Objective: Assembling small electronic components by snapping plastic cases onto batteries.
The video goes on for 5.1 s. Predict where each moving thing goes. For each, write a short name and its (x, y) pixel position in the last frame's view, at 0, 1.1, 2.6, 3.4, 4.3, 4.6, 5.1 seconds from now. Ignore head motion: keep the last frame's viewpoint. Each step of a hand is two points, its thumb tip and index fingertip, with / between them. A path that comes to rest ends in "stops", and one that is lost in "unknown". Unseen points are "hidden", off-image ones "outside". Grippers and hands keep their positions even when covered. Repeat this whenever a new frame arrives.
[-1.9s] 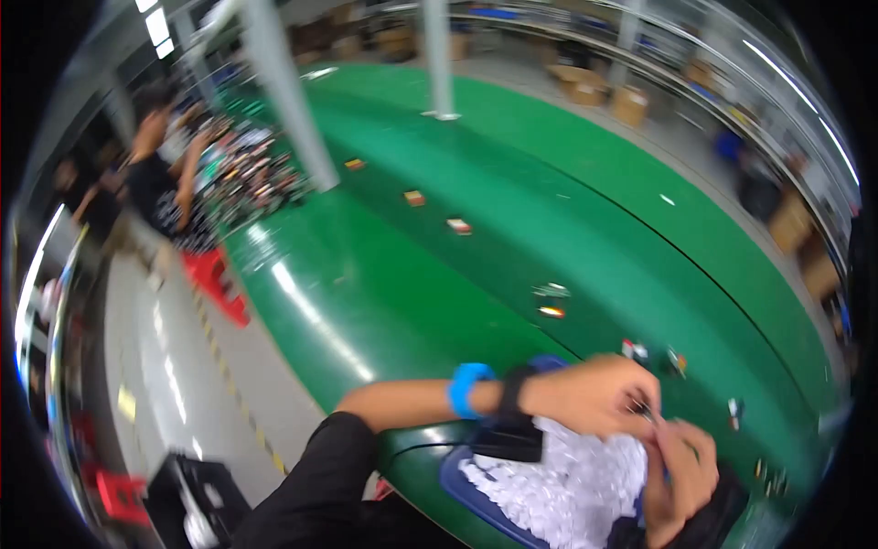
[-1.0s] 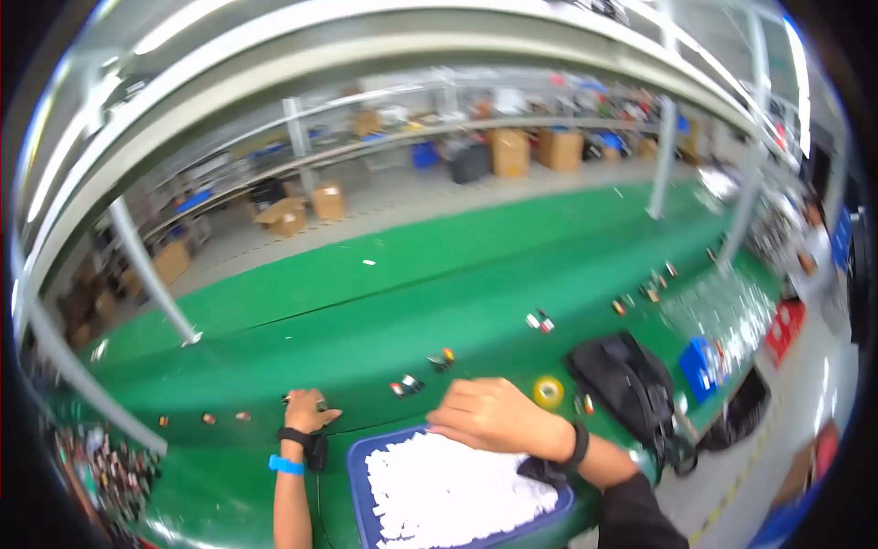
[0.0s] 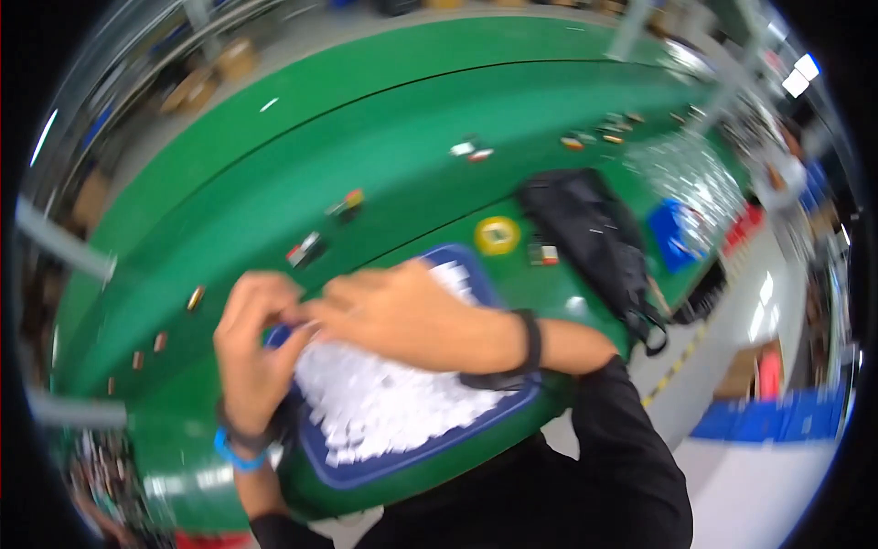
battery and circuit board assembly: hidden (197, 320) (229, 342) (203, 328) (244, 317) (262, 308) (282, 305)
left hand: (308, 323)/(287, 311) (320, 294)/(321, 281) (350, 319)/(349, 281) (334, 314)/(314, 266) (341, 312)/(310, 275) (344, 312)/(310, 274) (344, 315)/(320, 276)
right hand: (335, 340)/(328, 308) (381, 267)/(381, 249) (366, 294)/(349, 288) (354, 305)/(347, 279) (356, 290)/(352, 243) (359, 289)/(360, 245) (359, 289)/(359, 253)

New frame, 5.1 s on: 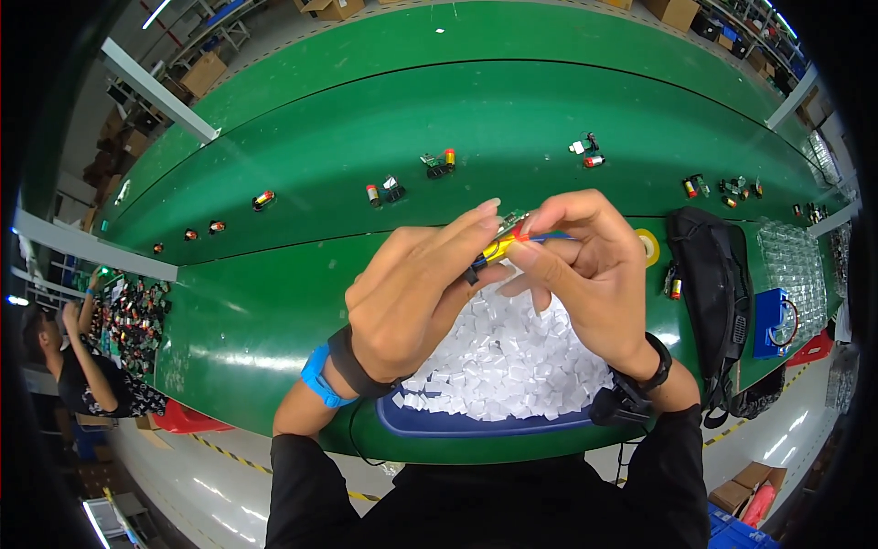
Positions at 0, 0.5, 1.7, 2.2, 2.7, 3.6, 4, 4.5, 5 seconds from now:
battery and circuit board assembly: (499, 244) (471, 236) (298, 197) stops
battery and circuit board assembly: (384, 192) (384, 192) (359, 189) (512, 241) (516, 225) (508, 183) (536, 212) (548, 249) (539, 263)
left hand: (485, 270)/(489, 220) (475, 252)/(479, 216) (380, 192)/(371, 187) (482, 275)/(484, 255) (488, 235)/(502, 239) (495, 219)/(494, 200) (503, 226)/(505, 216) (506, 254)/(510, 244) (517, 251)/(542, 229)
right hand: (521, 252)/(533, 213) (513, 261)/(512, 210) (521, 263)/(514, 220) (545, 263)/(536, 243) (555, 254)/(551, 242) (563, 257)/(572, 238) (580, 233)/(570, 208) (559, 268)/(563, 235) (567, 271)/(566, 258)

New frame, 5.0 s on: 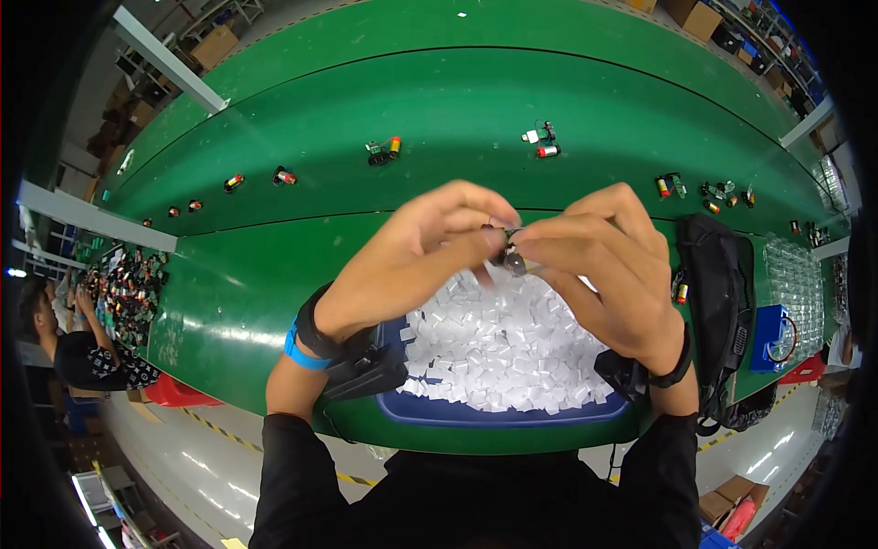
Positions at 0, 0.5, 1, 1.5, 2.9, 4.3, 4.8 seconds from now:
battery and circuit board assembly: (509, 250) (521, 240) (524, 223) (522, 238) (457, 137) (363, 174) (363, 174)
battery and circuit board assembly: (383, 151) (383, 151) (383, 151) (383, 151) (383, 151) (342, 150) (479, 153)
left hand: (492, 237)/(519, 218) (521, 267)/(532, 222) (507, 248)/(516, 191) (508, 269)/(521, 205) (455, 141)/(454, 137) (346, 147)/(320, 140) (480, 166)/(466, 137)
right hand: (541, 261)/(538, 247) (556, 246)/(559, 241) (545, 268)/(562, 239) (547, 256)/(545, 242) (521, 278)/(522, 192) (785, 443)/(790, 396) (615, 320)/(619, 289)

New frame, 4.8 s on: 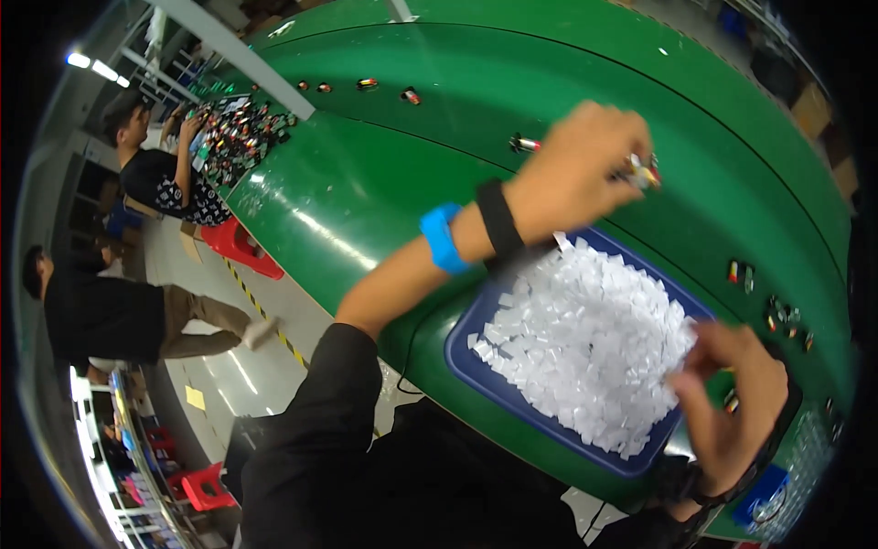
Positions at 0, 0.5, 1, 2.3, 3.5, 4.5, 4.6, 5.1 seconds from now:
battery and circuit board assembly: (641, 172) (692, 234) (738, 224) (688, 269) (666, 299) (675, 279) (669, 267) (674, 279)
left hand: (626, 185)/(627, 154) (673, 284)/(692, 267) (687, 249)/(699, 229) (671, 272)/(667, 254) (666, 254)/(665, 264) (680, 269)/(683, 262) (673, 279)/(685, 252) (676, 302)/(683, 259)
right hand: (675, 375)/(694, 348) (708, 286)/(712, 265) (730, 271)/(744, 270) (692, 285)/(702, 256) (681, 320)/(700, 290) (695, 311)/(706, 285) (697, 301)/(708, 280) (696, 303)/(707, 286)

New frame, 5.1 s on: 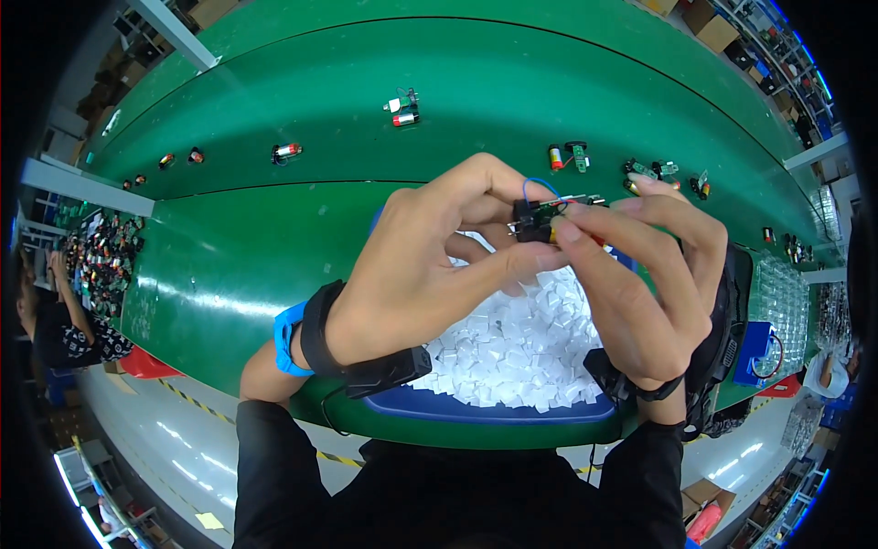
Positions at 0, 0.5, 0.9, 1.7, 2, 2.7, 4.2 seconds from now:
battery and circuit board assembly: (546, 221) (549, 215) (548, 240) (539, 218) (529, 206) (370, 122) (370, 122)
battery and circuit board assembly: (402, 110) (402, 110) (402, 110) (402, 110) (402, 110) hidden (553, 204)
left hand: (543, 261)/(537, 206) (543, 236)/(541, 167) (523, 251)/(563, 199) (521, 215)/(535, 215) (520, 209)/(527, 207) (368, 89)/(364, 78) (519, 210)/(512, 171)
right hand: (573, 248)/(573, 232) (559, 257)/(583, 216) (559, 264)/(573, 232) (554, 244)/(579, 207) (545, 231)/(562, 204) (547, 269)/(566, 244) (537, 242)/(556, 224)

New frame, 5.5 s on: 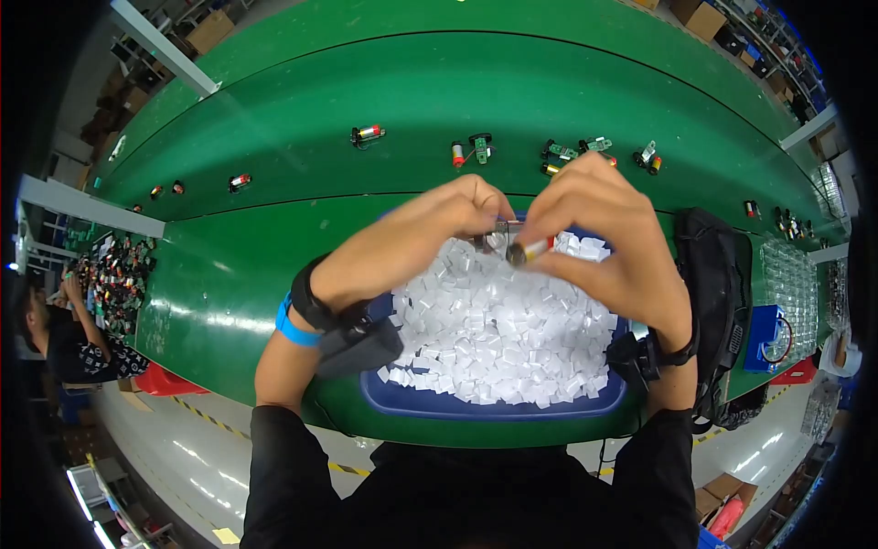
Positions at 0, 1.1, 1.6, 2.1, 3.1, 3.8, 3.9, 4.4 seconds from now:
battery and circuit board assembly: (519, 244) (524, 215) (532, 186) (554, 222) (364, 131) (362, 144) stops
battery and circuit board assembly: (471, 150) (471, 150) (471, 150) (471, 150) (471, 150) (450, 145) (494, 179) (517, 194)
left hand: (489, 208)/(499, 213) (531, 249)/(536, 202) (514, 212)/(522, 156) (516, 245)/(538, 184) (371, 135)/(366, 131) (438, 165)/(437, 136) (466, 182)/(465, 148) (496, 198)/(493, 165)
right hand: (534, 260)/(536, 231) (554, 237)/(558, 228) (544, 225)/(555, 200) (552, 245)/(553, 212) (528, 247)/(528, 207) (530, 235)/(540, 207) (531, 220)/(543, 193) (552, 220)/(549, 198)

